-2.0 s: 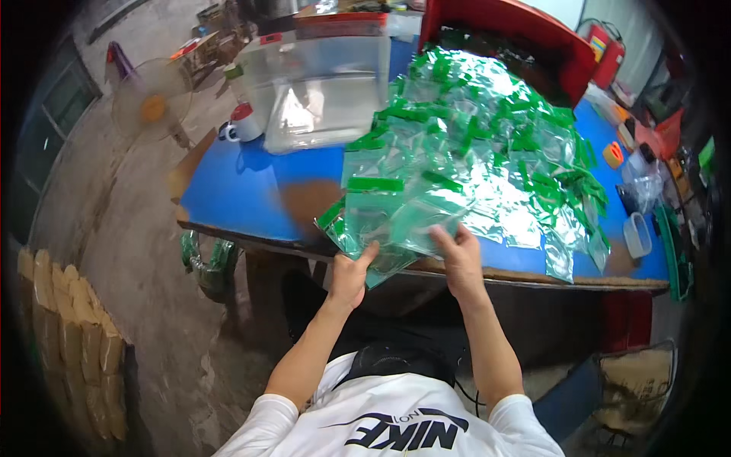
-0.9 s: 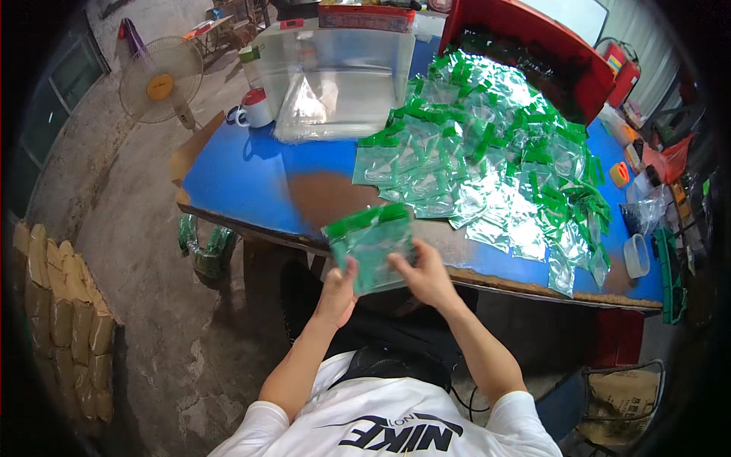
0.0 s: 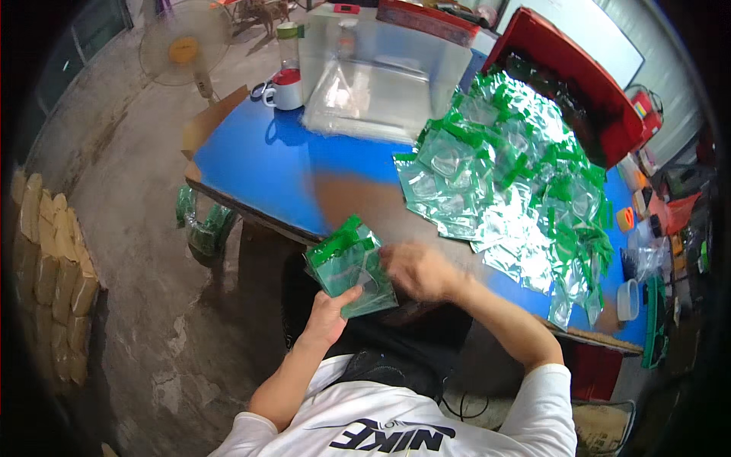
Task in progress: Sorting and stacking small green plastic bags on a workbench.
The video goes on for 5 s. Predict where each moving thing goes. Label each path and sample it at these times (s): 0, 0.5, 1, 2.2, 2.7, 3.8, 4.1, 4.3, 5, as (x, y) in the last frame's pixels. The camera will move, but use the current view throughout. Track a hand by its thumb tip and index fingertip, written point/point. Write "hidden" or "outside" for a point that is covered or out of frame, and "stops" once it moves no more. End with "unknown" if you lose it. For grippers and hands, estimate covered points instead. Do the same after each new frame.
stack of small green-topped plastic bags: (351, 268) (352, 265) (330, 268) (293, 258) (328, 254) (335, 272) (343, 265) (358, 276) (338, 255)
left hand: (355, 291)/(356, 274) (352, 289)/(350, 267) (334, 281)/(334, 263) (296, 278)/(299, 258) (331, 276)/(332, 257) (335, 293)/(339, 270) (343, 291)/(346, 270) (359, 297)/(361, 278) (329, 282)/(336, 266)
right hand: (390, 279)/(383, 253) (412, 215)/(418, 190) (397, 242)/(403, 213) (389, 269)/(376, 260) (381, 294)/(362, 273) (410, 267)/(407, 234) (412, 285)/(413, 250) (403, 283)/(398, 253) (422, 215)/(426, 192)

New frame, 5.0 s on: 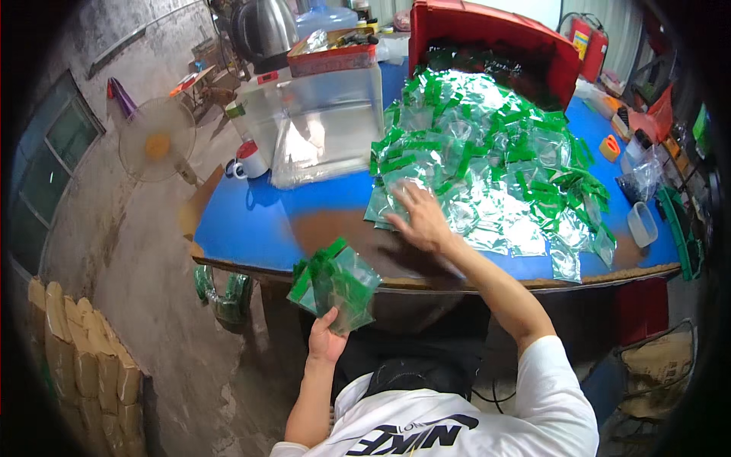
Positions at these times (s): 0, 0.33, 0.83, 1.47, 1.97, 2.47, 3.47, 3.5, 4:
stack of small green-topped plastic bags: (335, 286) (340, 291) (339, 294) (336, 293) (339, 301) (334, 297) (326, 290) stops
left hand: (332, 311)/(336, 296) (338, 314)/(339, 296) (337, 320)/(337, 302) (335, 322)/(335, 302) (334, 329)/(337, 308) (334, 312)/(339, 300) (323, 316)/(322, 299) stops
right hand: (392, 227)/(389, 206) (378, 263)/(371, 248) (397, 253)/(400, 223) (387, 278)/(386, 249) (413, 283)/(406, 262) (379, 319)/(354, 303) (369, 271)/(363, 256) (374, 259)/(372, 240) (381, 263)/(374, 246)

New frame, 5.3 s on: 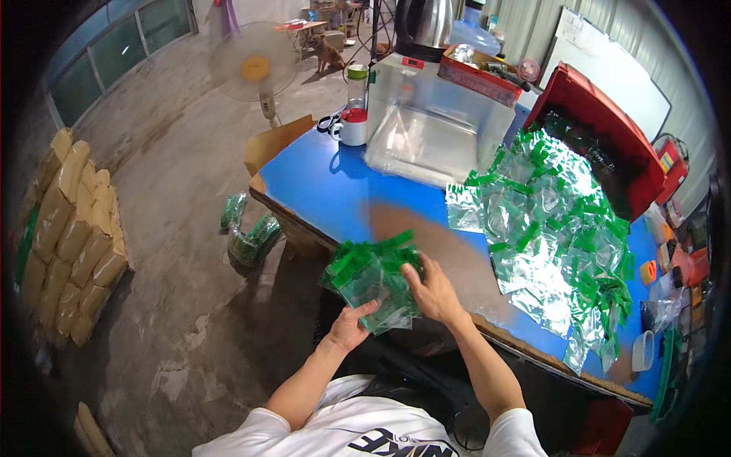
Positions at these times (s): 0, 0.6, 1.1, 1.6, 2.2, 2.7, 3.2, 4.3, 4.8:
stack of small green-topped plastic bags: (375, 282) (438, 244) (447, 246) (466, 229) (409, 232) (440, 250) (461, 260) (520, 308) (517, 391)
left hand: (373, 304)/(377, 289) (432, 265)/(431, 228) (447, 262)/(437, 210) (458, 260)/(444, 218) (416, 262)/(418, 225) (429, 272)/(428, 242) (444, 284)/(446, 242) (431, 354)/(433, 349) (496, 437)/(508, 434)
right hand: (404, 269)/(427, 251) (430, 275)/(458, 238) (441, 265)/(464, 233) (497, 238)/(488, 224) (443, 209)/(437, 215) (533, 351)/(537, 346) (452, 316)/(508, 269) (543, 297)/(528, 292) (528, 380)/(525, 372)

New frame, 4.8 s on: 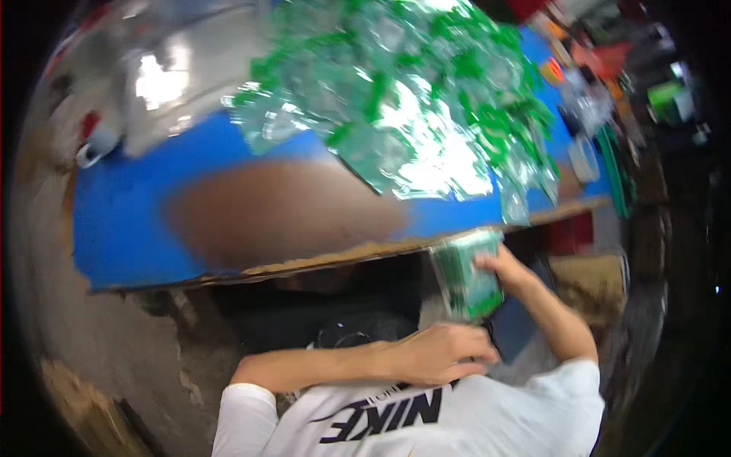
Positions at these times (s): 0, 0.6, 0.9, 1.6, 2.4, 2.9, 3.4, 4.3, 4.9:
stack of small green-topped plastic bags: (467, 274) (494, 252) (505, 256) (382, 290) (390, 195) (381, 174) (413, 210) (375, 218) (345, 205)
left hand: (474, 369)/(486, 356) (442, 418)/(458, 412) (479, 412)/(490, 404) (473, 422)/(478, 412) outside/(541, 455) outside/(556, 454) (103, 385)/(74, 372) unknown
right hand: (473, 261)/(463, 243) (507, 240)/(496, 215) (520, 249)/(507, 206) (373, 306)/(358, 237) (418, 182)/(399, 157) (408, 159)/(386, 136) (438, 200)/(423, 164) (404, 204)/(396, 175) (361, 198)/(360, 166)

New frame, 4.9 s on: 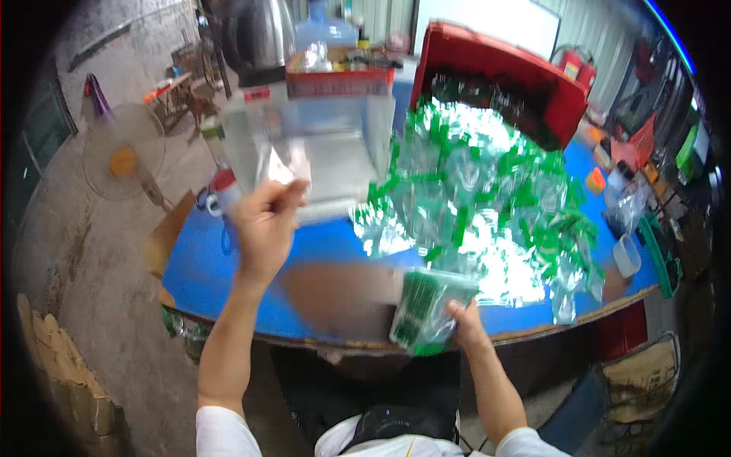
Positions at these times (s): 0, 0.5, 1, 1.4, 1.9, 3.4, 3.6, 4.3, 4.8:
stack of small green-topped plastic bags: (432, 311) (429, 310) (429, 316) (433, 307) (439, 310) (433, 304) (448, 315) (438, 296) (405, 332)
large clear plastic bag: (319, 175) (317, 174) (316, 183) (318, 243) (321, 245) (428, 319) (446, 328) (452, 335) (420, 350)
left hand: (291, 198)/(290, 208) (306, 187)/(297, 193) (290, 179)/(280, 184) (318, 277)/(307, 275) (328, 270)/(325, 266) (311, 274)/(297, 242) (296, 238)/(284, 213) (527, 333)/(528, 334) (341, 291)/(352, 281)
right hand: (447, 305)/(445, 283) (436, 309)/(440, 287) (433, 308)/(436, 288) (444, 297)/(440, 277) (448, 295)/(440, 280) (433, 282)/(425, 277) (441, 292)/(439, 285) (426, 287)/(431, 283) (406, 302)/(394, 306)

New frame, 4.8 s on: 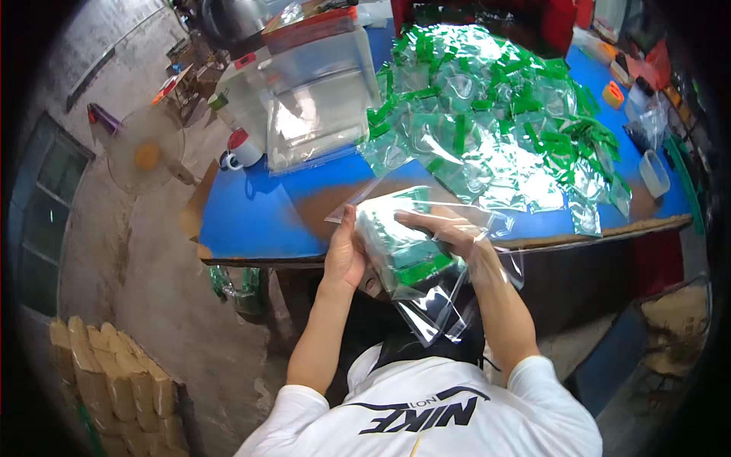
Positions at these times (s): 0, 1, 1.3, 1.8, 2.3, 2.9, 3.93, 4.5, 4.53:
stack of small green-topped plastic bags: (402, 238) (356, 216) (330, 222) (334, 212) (349, 213) (271, 208) (262, 213) stops
large clear plastic bag: (425, 258) (382, 238) (350, 247) (348, 245) (366, 254) (279, 244) (268, 241) stops
left hand: (342, 209)/(357, 201) (322, 225)/(338, 215) (296, 234)/(310, 224) (281, 227)/(279, 216) (366, 231)/(372, 203) (270, 230)/(277, 207) (363, 282)/(366, 273) (360, 275)/(362, 267) (357, 274)/(358, 265)
right hand: (403, 211)/(399, 219) (408, 190)/(365, 207) (374, 208)/(357, 218) (360, 216)/(347, 230) (353, 335)/(340, 332) (384, 170)/(401, 137) (380, 231)/(379, 228) (385, 207)/(383, 192) (387, 208)/(386, 190)

